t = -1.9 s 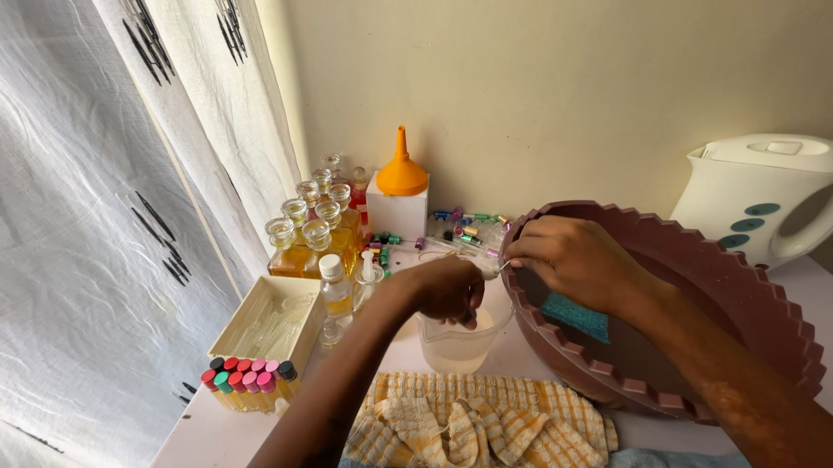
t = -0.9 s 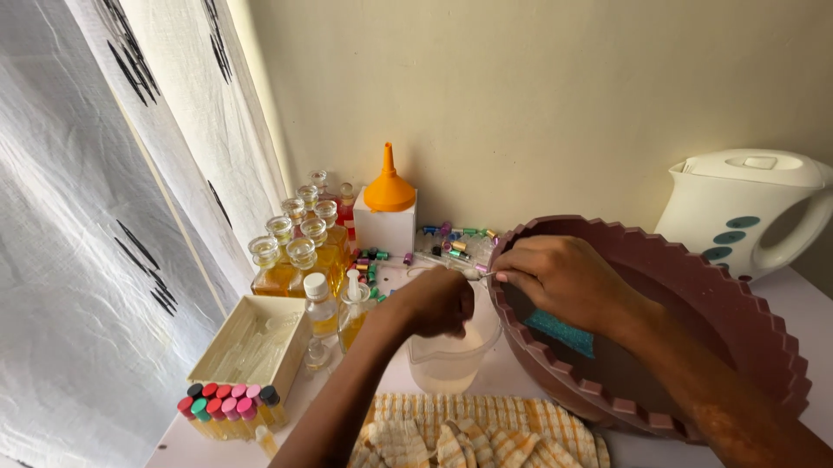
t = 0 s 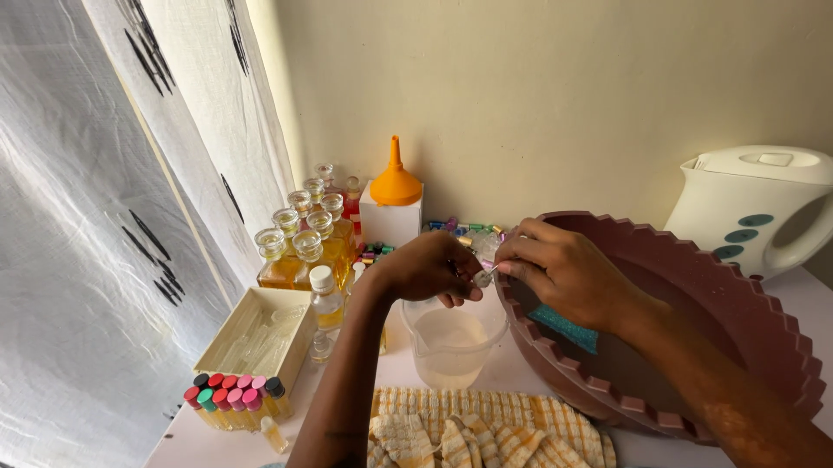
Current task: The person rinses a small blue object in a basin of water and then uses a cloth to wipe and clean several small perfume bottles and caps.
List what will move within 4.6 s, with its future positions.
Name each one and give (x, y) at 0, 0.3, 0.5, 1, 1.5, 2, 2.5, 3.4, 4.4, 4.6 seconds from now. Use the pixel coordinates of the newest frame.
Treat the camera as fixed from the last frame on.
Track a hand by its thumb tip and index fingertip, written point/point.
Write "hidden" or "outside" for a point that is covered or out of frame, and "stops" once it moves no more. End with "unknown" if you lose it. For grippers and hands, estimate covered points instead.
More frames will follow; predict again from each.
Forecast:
small white-tipped cleaning swab: (488, 273) (484, 270) (485, 273) (483, 275) (497, 268) (492, 251) (488, 258) (495, 244) stops
small metallic purple bottle cap: (475, 278) (473, 276) (473, 277) (473, 277) (477, 262) (481, 245) (477, 252) (482, 238) stops
left hand: (479, 296)/(476, 289) (472, 294)/(473, 292) (472, 295)/(476, 295) (481, 298)/(476, 286) (486, 272)/(481, 289) (489, 249)/(488, 244) (490, 260)/(491, 249) (490, 229)/(485, 233) (492, 248)/(493, 239) (492, 246)/(492, 234)
right hand: (502, 259)/(497, 261) (498, 261)/(491, 265) (496, 265)/(488, 270) (494, 269)/(492, 274) (499, 262)/(494, 268) (501, 255)/(499, 256) (500, 261)/(494, 261) (506, 241)/(502, 245) stops

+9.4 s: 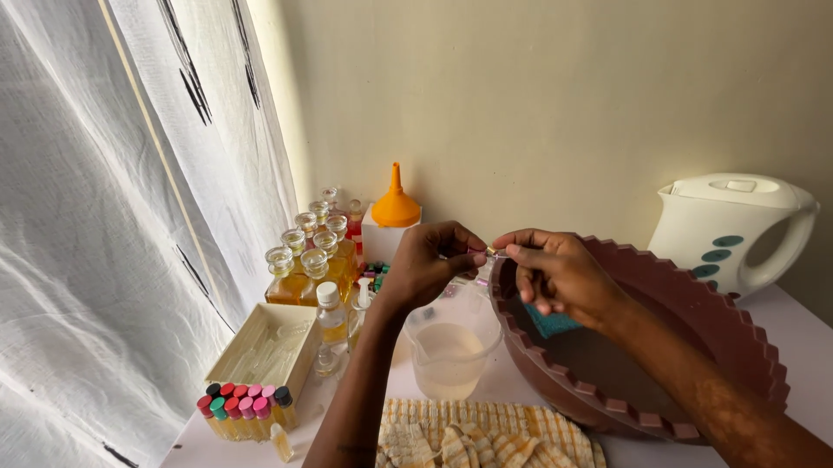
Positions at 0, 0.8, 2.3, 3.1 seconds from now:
small white-tipped cleaning swab: (496, 252) (506, 247) (489, 286) (486, 302)
small metallic purple bottle cap: (476, 254) hidden hidden (477, 306)
left hand: (485, 257)/(482, 250) (477, 238)/(477, 235) (459, 345)/(463, 332) (477, 315)/(466, 327)
right hand: (510, 249)/(500, 247) (527, 254)/(519, 250) (506, 279)/(500, 280) (491, 302)/(495, 302)

